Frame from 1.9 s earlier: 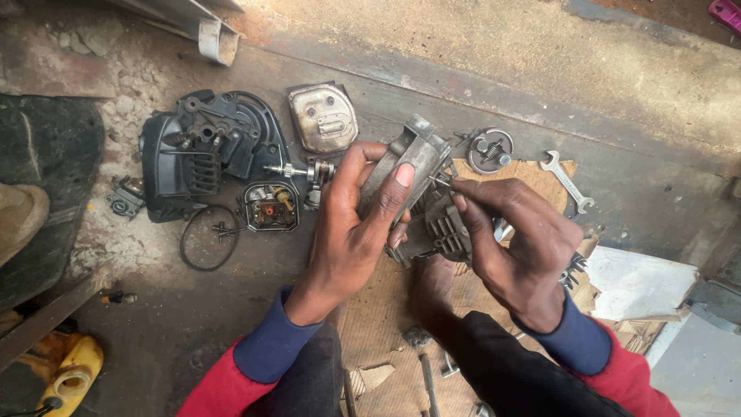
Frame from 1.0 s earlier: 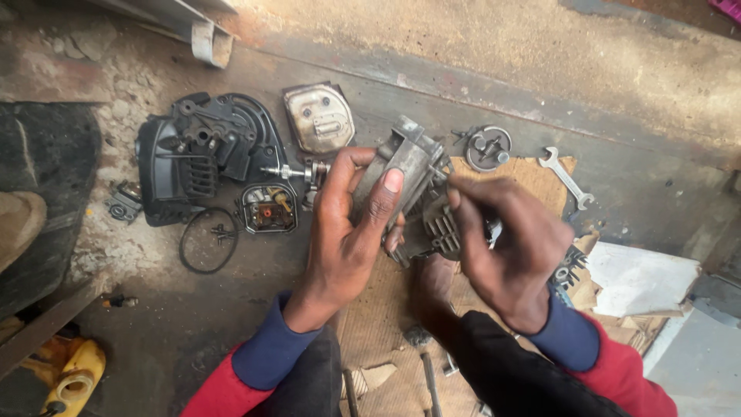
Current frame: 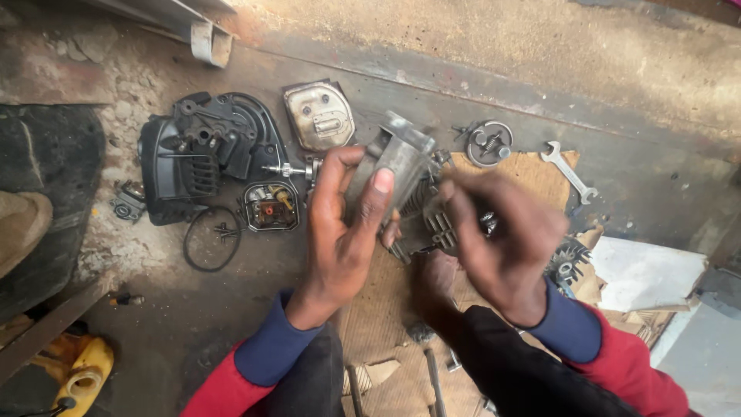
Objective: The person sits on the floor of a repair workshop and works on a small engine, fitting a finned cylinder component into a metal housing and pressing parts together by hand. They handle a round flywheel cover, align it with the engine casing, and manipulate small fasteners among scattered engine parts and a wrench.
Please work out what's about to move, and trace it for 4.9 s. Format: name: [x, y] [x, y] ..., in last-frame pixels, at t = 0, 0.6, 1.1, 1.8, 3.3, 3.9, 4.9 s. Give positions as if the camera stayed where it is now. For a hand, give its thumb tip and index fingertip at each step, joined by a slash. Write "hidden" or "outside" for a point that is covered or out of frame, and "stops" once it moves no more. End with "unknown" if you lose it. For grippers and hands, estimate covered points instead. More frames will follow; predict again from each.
round metal flywheel cover: [391, 168] [395, 165] [396, 167] [388, 163] [398, 169] [396, 158] [400, 152]
small screwdriver: [438, 168] [433, 171] [429, 174] hidden [422, 208] [392, 202] [412, 213]
left hand: [385, 179]/[378, 163] [377, 173]/[374, 161] [384, 175]/[385, 165] [383, 175]/[379, 163] [372, 158]/[419, 157] [375, 160]/[425, 160] [386, 176]/[425, 167]
right hand: [446, 197]/[449, 186] [429, 229]/[430, 212] [438, 214]/[437, 193] [428, 203]/[430, 183] [442, 209]/[438, 195] [409, 222]/[405, 202] [426, 221]/[424, 210]

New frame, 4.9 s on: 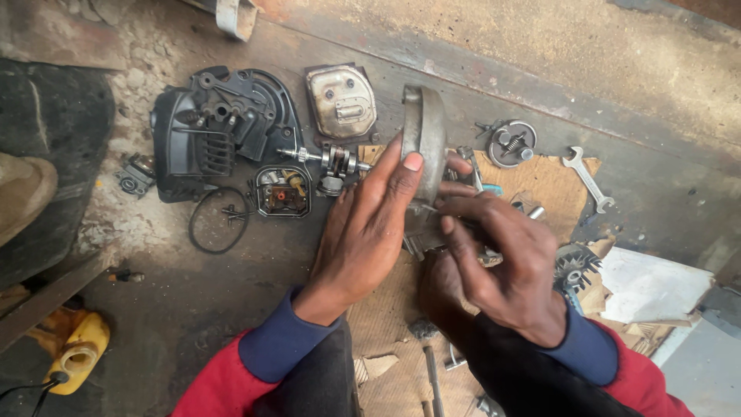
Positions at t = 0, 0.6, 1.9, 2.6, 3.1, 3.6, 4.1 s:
round metal flywheel cover: [425, 146] [417, 142] [411, 141] [408, 140] [407, 140] [412, 135] [413, 136]
small screwdriver: [432, 210] hidden hidden [413, 212] [442, 201] [441, 210] [418, 218]
left hand: [410, 169]/[448, 163] [405, 158]/[451, 158] [406, 160]/[439, 138] [405, 161]/[440, 155] [403, 157]/[442, 154] [412, 164]/[444, 147] [416, 171]/[435, 142]
right hand: [445, 219]/[445, 208] [433, 227]/[432, 209] [437, 220]/[444, 212] [432, 224]/[435, 212] [455, 213]/[457, 207] [462, 218]/[467, 213] [435, 218]/[437, 209]

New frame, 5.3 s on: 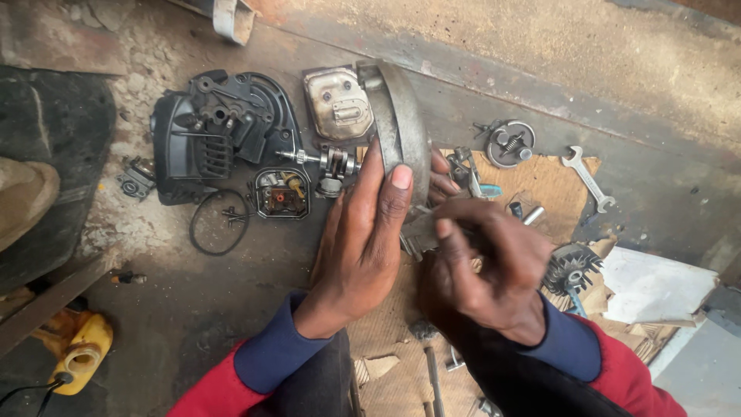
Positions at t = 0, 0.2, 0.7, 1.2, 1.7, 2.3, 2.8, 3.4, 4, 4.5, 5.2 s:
small screwdriver: [426, 210] [429, 210] [435, 210] [430, 208] [415, 215] [425, 211] [435, 207] [423, 214] [422, 209] [429, 209] [410, 209]
left hand: [403, 166]/[434, 145] [404, 169]/[438, 151] [400, 168]/[434, 149] [407, 167]/[438, 152] [401, 165]/[437, 154] [400, 163]/[435, 146] [400, 164]/[433, 149] [391, 154]/[435, 142] stops
right hand: [448, 212]/[450, 209] [434, 225]/[436, 215] [451, 219]/[456, 215] [443, 217]/[442, 216] [436, 222]/[441, 215] [436, 220]/[437, 214] [441, 207]/[443, 201] [437, 219]/[442, 215] [440, 215]/[443, 214] [445, 213]/[449, 210] [430, 214]/[428, 206]

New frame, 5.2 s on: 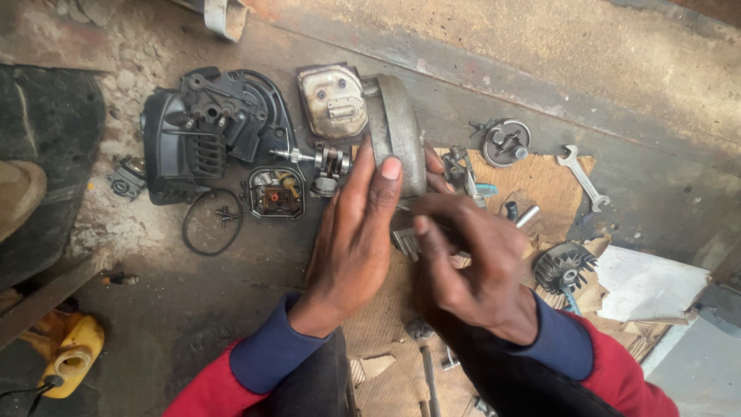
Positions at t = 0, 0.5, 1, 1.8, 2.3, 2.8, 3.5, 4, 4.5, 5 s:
round metal flywheel cover: [396, 140] [389, 75] [407, 39] [580, 178] [581, 201] [575, 204] stops
small screwdriver: [405, 208] [526, 170] [593, 208] hidden hidden hidden [554, 238] [549, 255] [549, 263] [549, 271]
left hand: [387, 156]/[429, 146] [419, 127]/[406, 66] [406, 110]/[453, 49] [464, 94]/[478, 67] [123, 132]/[152, 115] [135, 163]/[131, 147] [317, 217]/[314, 205] [313, 217]/[304, 203] [306, 212]/[274, 185] [316, 193]/[307, 177]
right hand: [425, 214]/[423, 206] [540, 178]/[542, 179] [574, 177]/[576, 180] [579, 218]/[602, 208] [615, 194]/[596, 205] [606, 204]/[608, 197] [549, 226]/[550, 222] [523, 248]/[526, 238] [473, 281]/[484, 289] [511, 273]/[523, 270]

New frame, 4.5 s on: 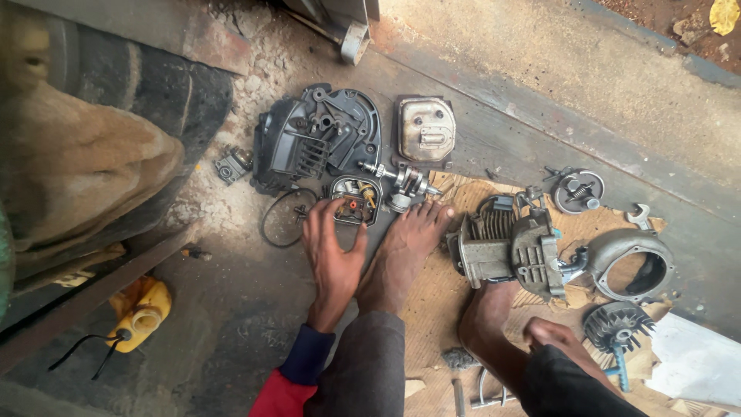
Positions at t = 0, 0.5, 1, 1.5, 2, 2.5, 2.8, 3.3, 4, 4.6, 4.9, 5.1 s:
small screwdriver: [594, 321] [594, 329] [568, 318] [558, 317] [557, 319] [556, 315] [560, 313] [581, 299] [606, 286] [552, 285] [498, 253] [482, 244]
black plastic vented cover: [288, 147] [288, 147] [288, 147] [288, 147] [288, 147] [277, 136] [258, 155] [365, 195] [389, 202] [398, 222] [452, 237] [455, 247]
small yellowish cylindrical part: [369, 195] [367, 196] [357, 219] [365, 205] [368, 190] stops
left hand: [364, 225]/[342, 194] [376, 209]/[371, 192] [345, 217]/[345, 208] [357, 210]/[354, 198] [330, 178]/[301, 146] [306, 176]/[235, 112] [278, 193]/[241, 120] [306, 210]/[359, 142] [336, 196]/[384, 164] [336, 198]/[390, 149] [391, 190]/[461, 185] [400, 195]/[469, 202]
right hand: [510, 324]/[519, 334] [552, 323]/[565, 322] [542, 311]/[547, 318] [531, 312]/[536, 318] [530, 310]/[534, 315] [529, 309]/[534, 311] [537, 307]/[543, 311] [580, 313]/[578, 299] [610, 297]/[612, 284] [568, 299]/[569, 285] [518, 274]/[529, 258] [501, 268]/[505, 251]

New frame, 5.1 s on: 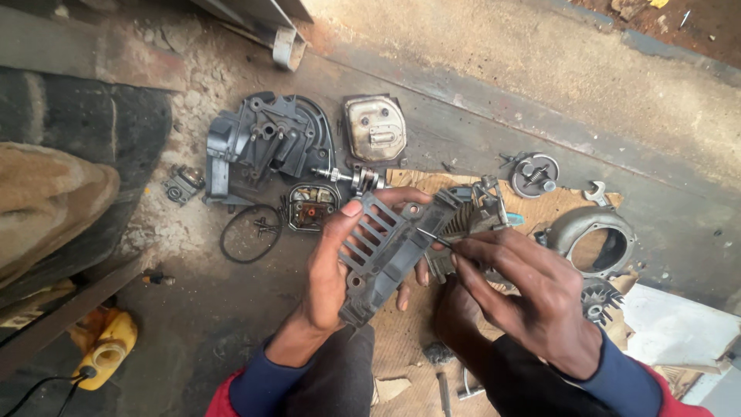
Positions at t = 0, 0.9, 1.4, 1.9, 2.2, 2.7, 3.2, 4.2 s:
small screwdriver: [440, 240] hidden hidden [441, 246] [439, 252] [466, 243] [462, 231] [436, 263]
black plastic vented cover: [388, 253] [393, 258] [392, 259] [394, 260] [393, 261] [399, 266] [398, 265] [390, 265]
left hand: [350, 200]/[423, 198] [350, 203]/[422, 208] [353, 201]/[426, 207] [355, 198]/[427, 202] [356, 200]/[430, 206] [361, 201]/[446, 204] [363, 204]/[446, 210] [356, 206]/[435, 215]
right hand: [462, 261]/[463, 244] [468, 262]/[463, 248] [463, 264]/[455, 256] [464, 261]/[464, 248] [459, 271]/[459, 261] [476, 252]/[485, 243] [479, 245]/[485, 235] [459, 287]/[456, 273]

